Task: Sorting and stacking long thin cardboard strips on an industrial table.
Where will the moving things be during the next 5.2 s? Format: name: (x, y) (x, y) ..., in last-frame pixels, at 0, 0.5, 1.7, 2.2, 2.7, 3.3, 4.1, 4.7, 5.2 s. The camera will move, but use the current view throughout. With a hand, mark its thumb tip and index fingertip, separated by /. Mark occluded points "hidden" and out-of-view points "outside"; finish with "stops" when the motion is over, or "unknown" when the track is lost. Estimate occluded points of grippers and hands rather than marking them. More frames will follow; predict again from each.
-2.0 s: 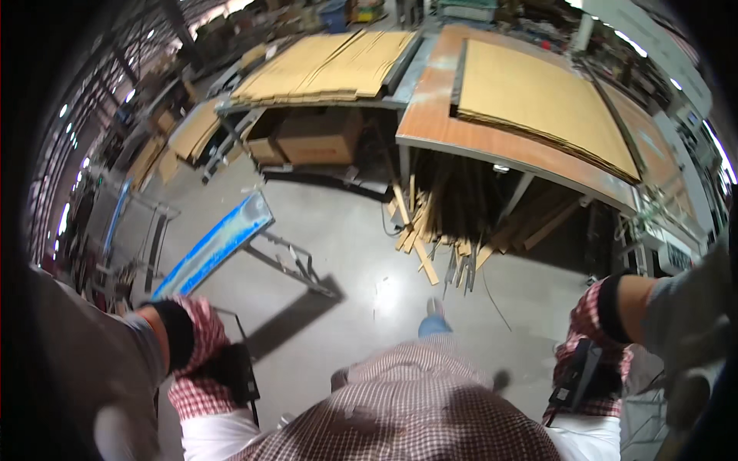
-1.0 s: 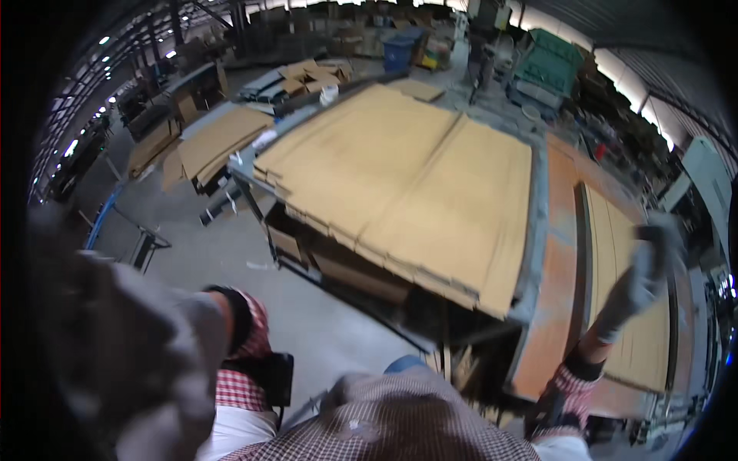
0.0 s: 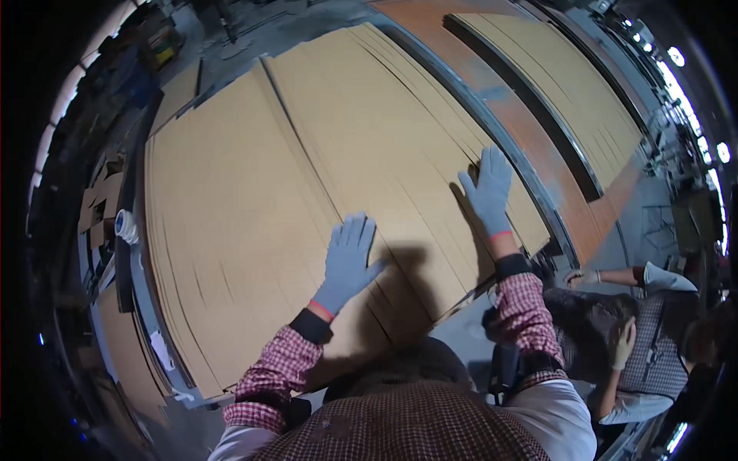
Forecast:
large stack of cardboard strips: (323, 202) (336, 190) (356, 192) (392, 168) (411, 188) (388, 228) stops
bundle of thin cardboard strips: hidden hidden hidden hidden hidden (476, 156) (486, 126) (478, 151) (479, 147)
left hand: (378, 267)/(362, 230) (377, 263)/(357, 225) (493, 196)/(490, 166) (490, 197)/(487, 170) (497, 184)/(492, 163) (483, 243)/(482, 231) (516, 226)/(510, 199) (500, 226)/(502, 207) (504, 224)/(505, 205)
right hand: (461, 173)/(485, 149) (481, 185)/(504, 164) (491, 225)/(498, 210) (520, 204)/(520, 191) (513, 234)/(523, 224) (528, 223)/(526, 214) (541, 211)/(534, 199) (518, 228)/(524, 219) (522, 221)/(526, 218)

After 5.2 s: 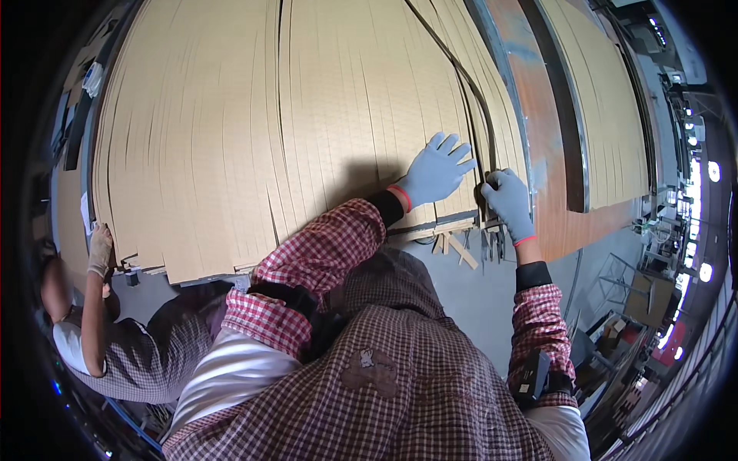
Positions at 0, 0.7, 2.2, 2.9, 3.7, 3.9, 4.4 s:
large stack of cardboard strips: (286, 127) (286, 127) (324, 25) (313, 55) (290, 102) (295, 105) (292, 58)
bundle of thin cardboard strips: (475, 92) (471, 74) (411, 56) (441, 80) (441, 80) (452, 80) (458, 76)
gray metal bar: (505, 75) (505, 75) (505, 75) (492, 59) (495, 80) (502, 78) (502, 78)
left hand: (462, 176)/(473, 158) (472, 188)/(479, 163) (421, 12)/outside (476, 107)/(466, 75) (460, 117)/(451, 94) (461, 114)/(454, 95) (459, 191)/(471, 191)
right hand: (484, 185)/(491, 184) (494, 182)/(500, 180) (460, 210)/(466, 186) (506, 122)/(502, 113) (502, 162)/(506, 145) (468, 185)/(481, 174) (500, 184)/(501, 174)

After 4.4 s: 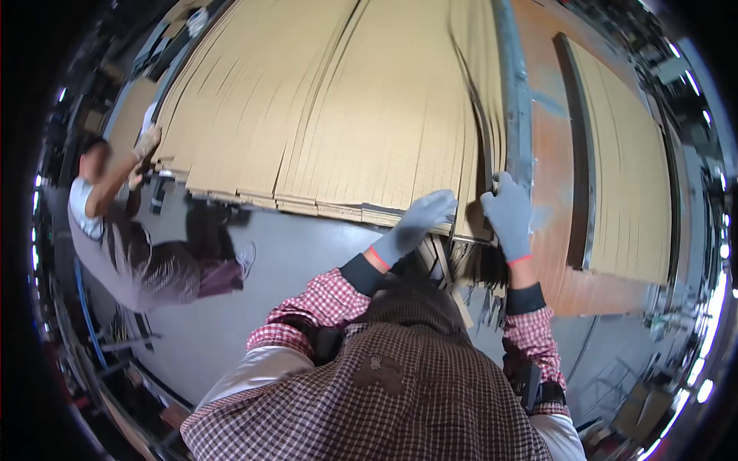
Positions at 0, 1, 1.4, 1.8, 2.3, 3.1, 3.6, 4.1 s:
large stack of cardboard strips: (329, 104) (329, 104) (329, 104) (329, 104) (329, 104) (329, 104) (298, 74) (303, 56)
bundle of thin cardboard strips: (482, 109) (502, 386) (451, 400) (435, 460) outside hidden hidden hidden
gray metal bar: (519, 109) (519, 109) (519, 109) (519, 109) (519, 109) (521, 92) (513, 64) (521, 76)
left hand: (442, 189)/(455, 196) (559, 370)/(558, 369) (498, 379)/(494, 376) outside (489, 438)/(498, 426) (350, 282)/(329, 251) (350, 113)/(331, 91) (218, 79)/(209, 74)
right hand: (487, 198)/(492, 191) (384, 453)/(387, 454) (340, 441)/(341, 439) (375, 430)/(370, 426) (456, 454)/(457, 453) (514, 163)/(518, 158) (506, 143)/(520, 138) (525, 160)/(537, 159)

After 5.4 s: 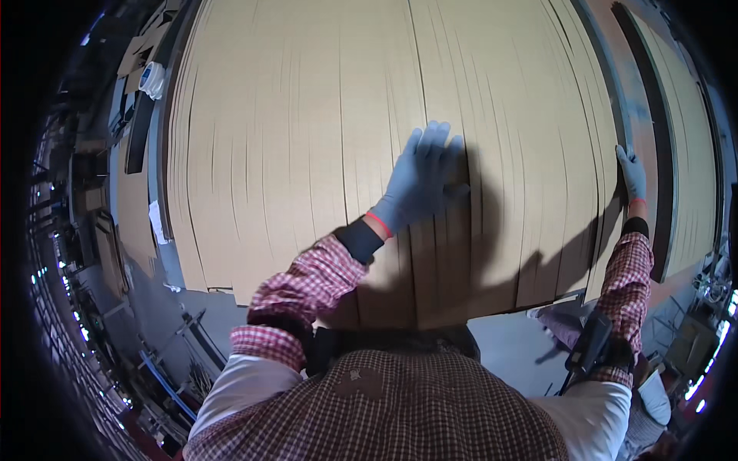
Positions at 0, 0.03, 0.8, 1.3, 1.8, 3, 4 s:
large stack of cardboard strips: (386, 156) (387, 155) (382, 132) (385, 79) (402, 82) (393, 84) (404, 85)
gray metal bar: (615, 98) (613, 97) (616, 88) (598, 61) (617, 82) (609, 68) (617, 84)
dark metal bar: (168, 104) (168, 104) (168, 104) (172, 76) (186, 77) (179, 81) (179, 81)
left hand: (468, 188)/(464, 138) (464, 185)/(461, 140) (463, 171)/(441, 128) (189, 158)/(177, 161) (182, 171)/(178, 172) (178, 166)/(177, 174) (185, 176)/(184, 174)
right hand: (619, 149)/(627, 155) (614, 146)/(622, 152) (620, 155)/(621, 146) (615, 146)/(617, 152) (618, 156)/(625, 155) (624, 148)/(628, 154) (625, 171)/(632, 171)

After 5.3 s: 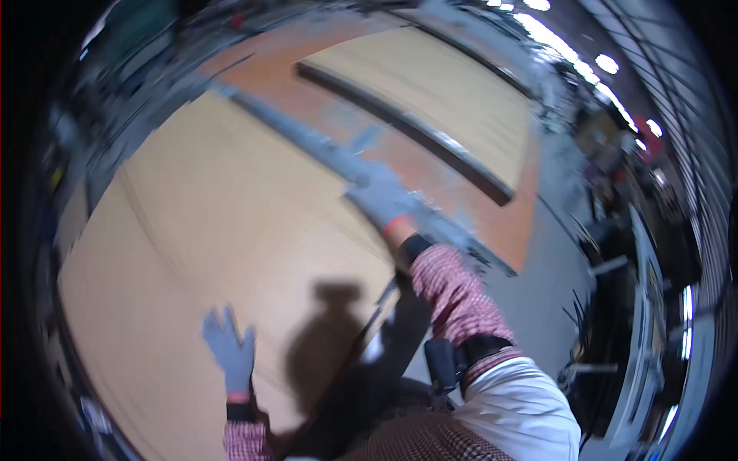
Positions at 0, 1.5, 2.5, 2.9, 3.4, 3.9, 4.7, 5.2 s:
large stack of cardboard strips: (219, 265) (219, 265) (219, 265) (219, 265) (219, 265) (219, 265) (219, 265) (171, 286)
gray metal bar: (317, 148) hidden hidden hidden (251, 108) stops
dark metal bar: (75, 363) (146, 430) (77, 360) stops
long rusty metal bar: (74, 367) (74, 367) (74, 367) (62, 332) (75, 328) (52, 261) (113, 176) (113, 203)
left hand: (254, 324)/(227, 301) outside unknown
right hand: (355, 186)/(367, 159) outside (136, 456)/(137, 452) (74, 364)/(75, 358) (73, 320)/(73, 320) (66, 350)/(76, 353) (64, 285)/(70, 294) (69, 300)/(75, 309)

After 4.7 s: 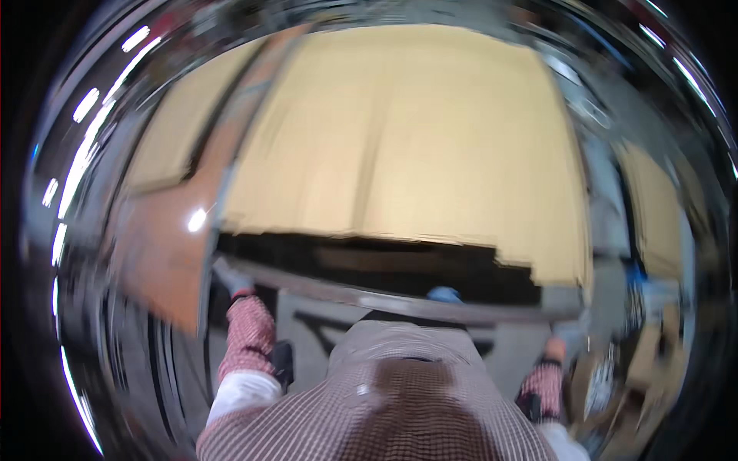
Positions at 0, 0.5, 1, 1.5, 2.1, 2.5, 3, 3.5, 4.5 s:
large stack of cardboard strips: (404, 133) (438, 154) (438, 155) (432, 153) (433, 143) (420, 134) (402, 136) (400, 154) (417, 148)
long rusty metal bar: (398, 302) (425, 269) (418, 275) (423, 262) (429, 256) (416, 256) (393, 247) (403, 259) (415, 238)
left hand: (215, 257)/(220, 251) (221, 235)/(225, 231) (222, 238)/(225, 230) (217, 232)/(221, 224) (222, 236)/(228, 227) (221, 234)/(228, 226) (222, 222)/(225, 227) (209, 230)/(204, 230) (206, 209)/(205, 207)
right hand: (589, 313)/(584, 303) (589, 287)/(585, 279) (597, 283)/(593, 273) (592, 270)/(586, 259) (599, 265)/(592, 253) (601, 265)/(592, 255) (618, 264)/(615, 261) (608, 257)/(600, 252) (608, 248)/(599, 247)

